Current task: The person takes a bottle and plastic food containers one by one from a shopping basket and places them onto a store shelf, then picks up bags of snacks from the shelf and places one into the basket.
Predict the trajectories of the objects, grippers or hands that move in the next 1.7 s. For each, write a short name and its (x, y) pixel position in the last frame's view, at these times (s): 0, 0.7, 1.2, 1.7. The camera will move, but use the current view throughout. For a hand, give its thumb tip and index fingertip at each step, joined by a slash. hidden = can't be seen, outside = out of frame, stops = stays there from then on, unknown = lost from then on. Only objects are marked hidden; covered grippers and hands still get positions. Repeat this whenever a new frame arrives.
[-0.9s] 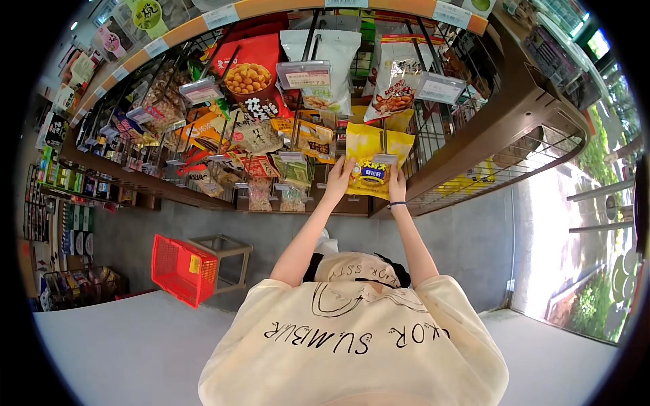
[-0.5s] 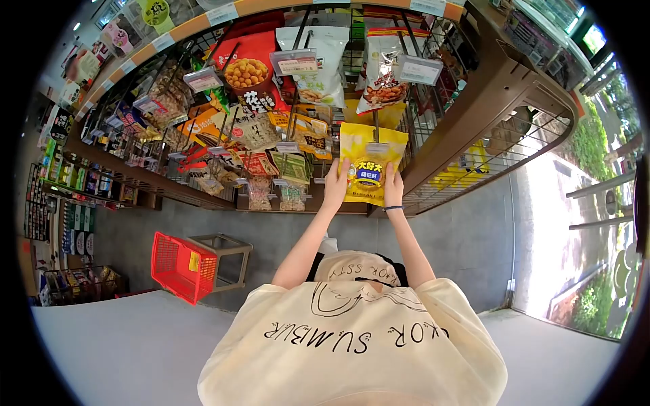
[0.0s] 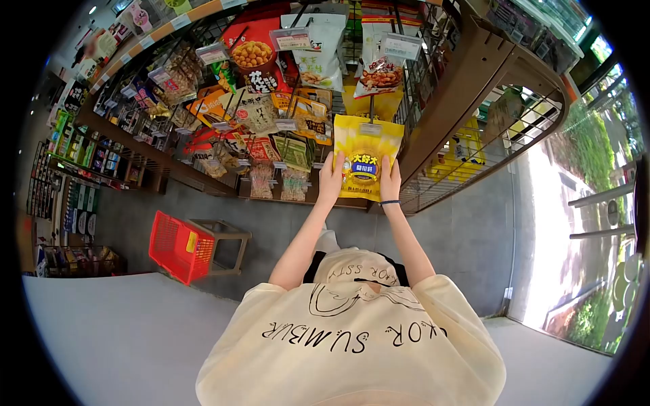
yellow snack bag: (366, 158) (330, 203) (261, 250) (217, 278)
left hand: (341, 154)/(336, 151) (303, 211)/(310, 209) (242, 266)/(250, 259) (212, 294)/(215, 288)
right hand: (386, 157)/(384, 157) (347, 192)/(344, 190) (268, 235)/(270, 235) (222, 264)/(227, 262)

